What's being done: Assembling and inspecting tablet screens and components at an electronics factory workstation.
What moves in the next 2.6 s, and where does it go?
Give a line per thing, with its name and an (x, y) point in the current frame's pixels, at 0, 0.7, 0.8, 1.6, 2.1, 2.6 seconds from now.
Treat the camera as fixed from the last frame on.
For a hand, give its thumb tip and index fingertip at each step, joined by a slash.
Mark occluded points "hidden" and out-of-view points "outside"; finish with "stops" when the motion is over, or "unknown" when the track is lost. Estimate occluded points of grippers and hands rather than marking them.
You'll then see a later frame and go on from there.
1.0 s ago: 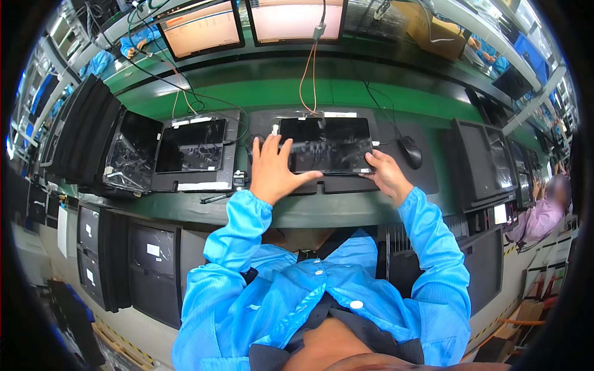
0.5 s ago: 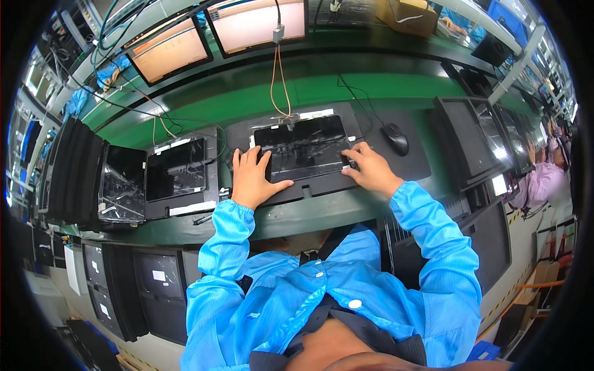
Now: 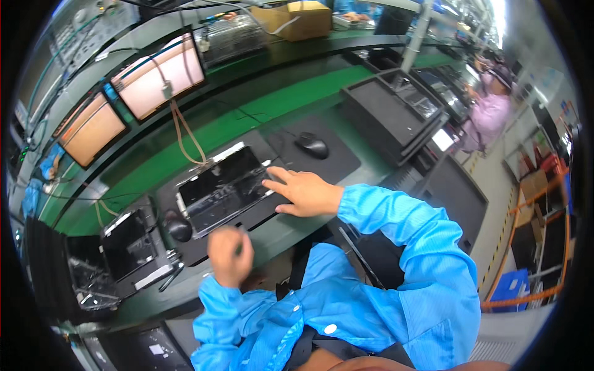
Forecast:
left hand: (250, 248)/(244, 243) (292, 274)/(290, 274) (289, 275)/(287, 275) (250, 267)/(244, 268) (268, 263)/(271, 268) (284, 276)/(279, 272)
right hand: (282, 212)/(269, 186) (329, 215)/(329, 211) stops

